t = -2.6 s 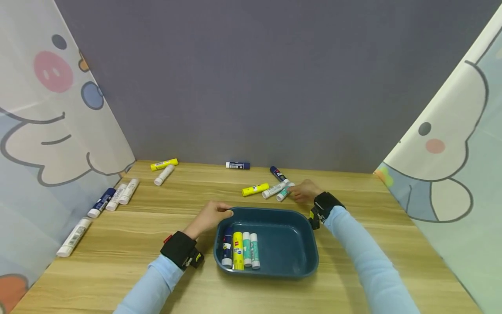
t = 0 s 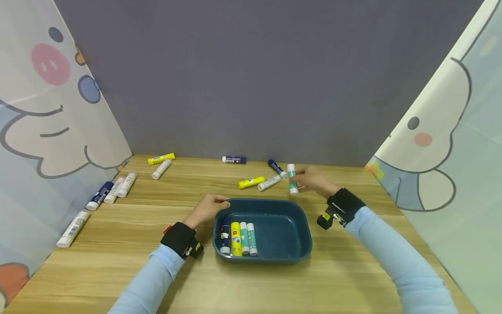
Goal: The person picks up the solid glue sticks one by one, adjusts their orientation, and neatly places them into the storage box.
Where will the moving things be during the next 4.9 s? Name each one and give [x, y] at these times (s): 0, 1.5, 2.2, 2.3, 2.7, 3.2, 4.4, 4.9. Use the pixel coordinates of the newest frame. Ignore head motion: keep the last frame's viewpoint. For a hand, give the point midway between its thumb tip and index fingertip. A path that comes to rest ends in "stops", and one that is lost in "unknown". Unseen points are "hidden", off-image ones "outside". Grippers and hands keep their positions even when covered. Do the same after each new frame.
green and white glue stick: [292, 179] [264, 238] [258, 236] stops
right hand: [291, 180] [261, 241] [258, 240] [258, 240] [259, 239] [261, 233] [282, 168] [280, 177]

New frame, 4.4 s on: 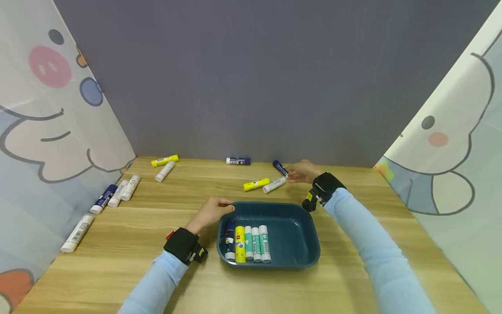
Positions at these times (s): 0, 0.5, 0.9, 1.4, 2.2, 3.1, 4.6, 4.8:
white glue stick: [275, 184] [275, 185] [274, 185] [276, 186] [285, 181] [298, 176] [276, 237] [275, 237]
right hand: [288, 170] [285, 179] [280, 185] [278, 186] [284, 183] [298, 177] [273, 242] [273, 241]

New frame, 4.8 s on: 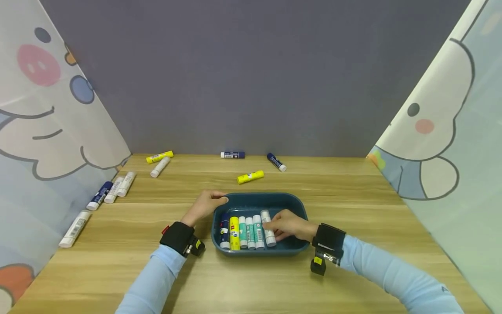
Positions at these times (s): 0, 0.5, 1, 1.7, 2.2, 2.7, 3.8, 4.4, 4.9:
right hand: [265, 232] [265, 234] [266, 234] [269, 232] [274, 198] [284, 165] [275, 161] [276, 164] [277, 165]

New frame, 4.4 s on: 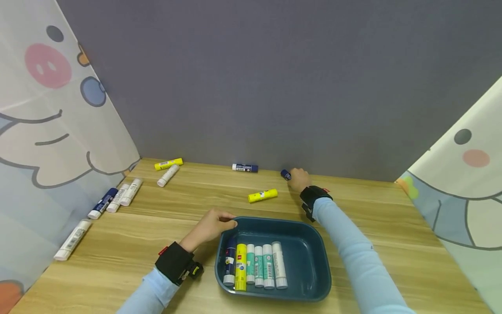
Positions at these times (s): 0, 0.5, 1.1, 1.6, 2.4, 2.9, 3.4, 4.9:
navy blue glue stick: [291, 179] [293, 179] [296, 179] [302, 182] [294, 220] [292, 251] [293, 254] [288, 264]
right hand: [291, 182] [293, 182] [294, 182] [299, 184] [292, 217] [287, 251] [288, 254] [288, 264]

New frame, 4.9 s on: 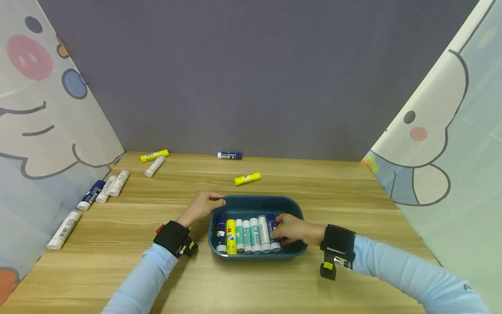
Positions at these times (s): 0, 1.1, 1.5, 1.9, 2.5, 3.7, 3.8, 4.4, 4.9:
yellow glue stick: [247, 179] [247, 179] [247, 179] [247, 179] [247, 182] [253, 174] [256, 177] [280, 218] [284, 235]
right hand: [273, 233] [265, 181] [256, 173] [248, 177] [250, 184] [257, 177] [260, 179] [281, 214] [283, 232]

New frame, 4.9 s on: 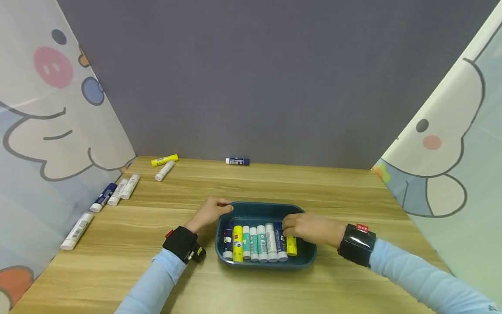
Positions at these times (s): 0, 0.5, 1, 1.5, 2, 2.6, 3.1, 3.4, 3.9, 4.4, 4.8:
large white glue stick: [78, 231] [78, 231] [78, 231] [78, 231] [78, 231] [78, 231] [78, 229] [79, 228] [79, 227] [82, 227] [101, 226]
left hand: [231, 209] [231, 209] [231, 209] [231, 208] [220, 205] [147, 196] [92, 204] [78, 220] [76, 227] [78, 225] [99, 217]
right hand: [290, 239] [288, 243] [288, 241] [287, 235] [290, 212] stops

